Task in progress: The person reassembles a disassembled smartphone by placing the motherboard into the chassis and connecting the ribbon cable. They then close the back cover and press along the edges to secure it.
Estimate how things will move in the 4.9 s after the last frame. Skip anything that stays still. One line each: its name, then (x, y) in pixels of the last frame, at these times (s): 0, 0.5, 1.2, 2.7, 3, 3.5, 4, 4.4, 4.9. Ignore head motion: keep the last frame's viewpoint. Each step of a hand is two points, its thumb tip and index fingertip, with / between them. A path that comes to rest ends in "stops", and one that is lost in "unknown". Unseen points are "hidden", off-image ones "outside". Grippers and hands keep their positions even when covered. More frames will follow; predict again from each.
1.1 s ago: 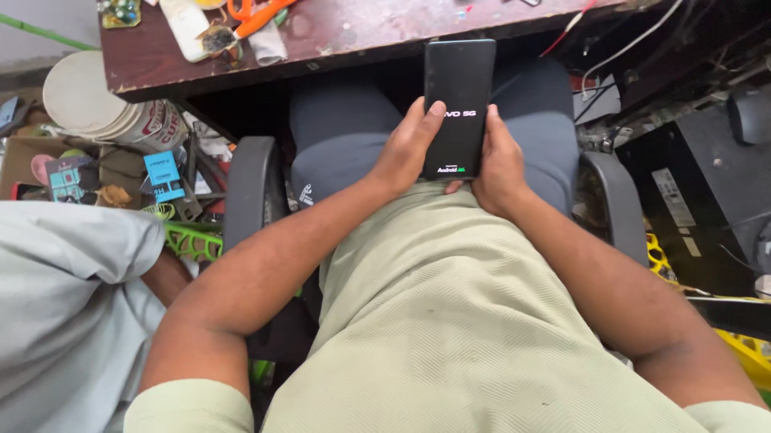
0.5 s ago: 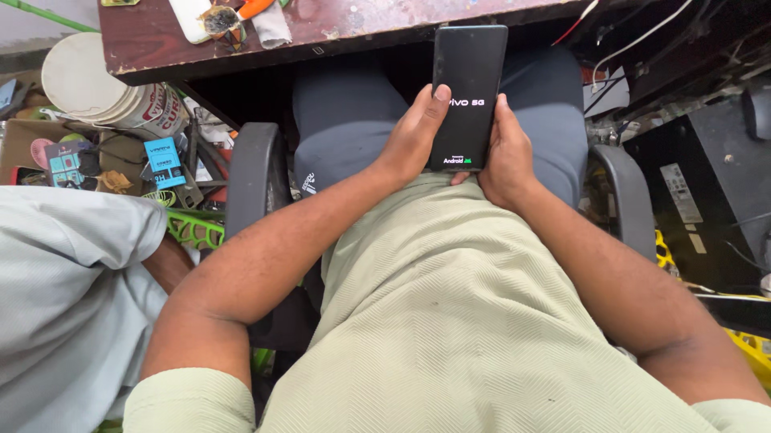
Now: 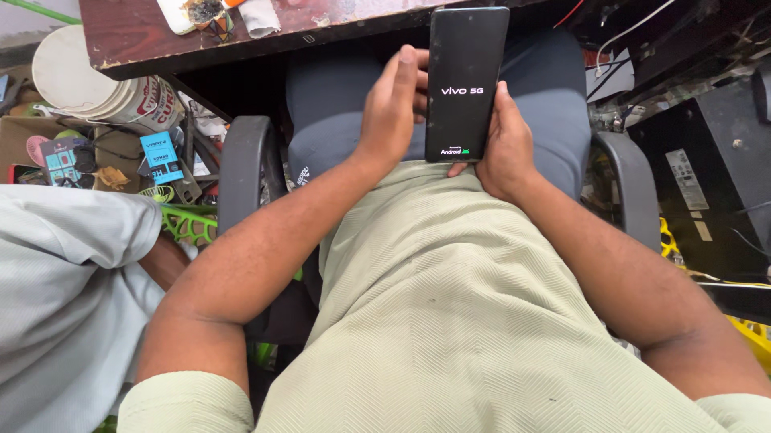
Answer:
left hand: (408, 45)/(439, 51) (413, 39)/(426, 27) (408, 44)/(417, 24) (437, 61)/(453, 56) (414, 47)/(433, 59) stops
right hand: (505, 79)/(454, 80) (502, 82)/(456, 82) (499, 82)/(453, 85) (503, 81)/(441, 92) stops

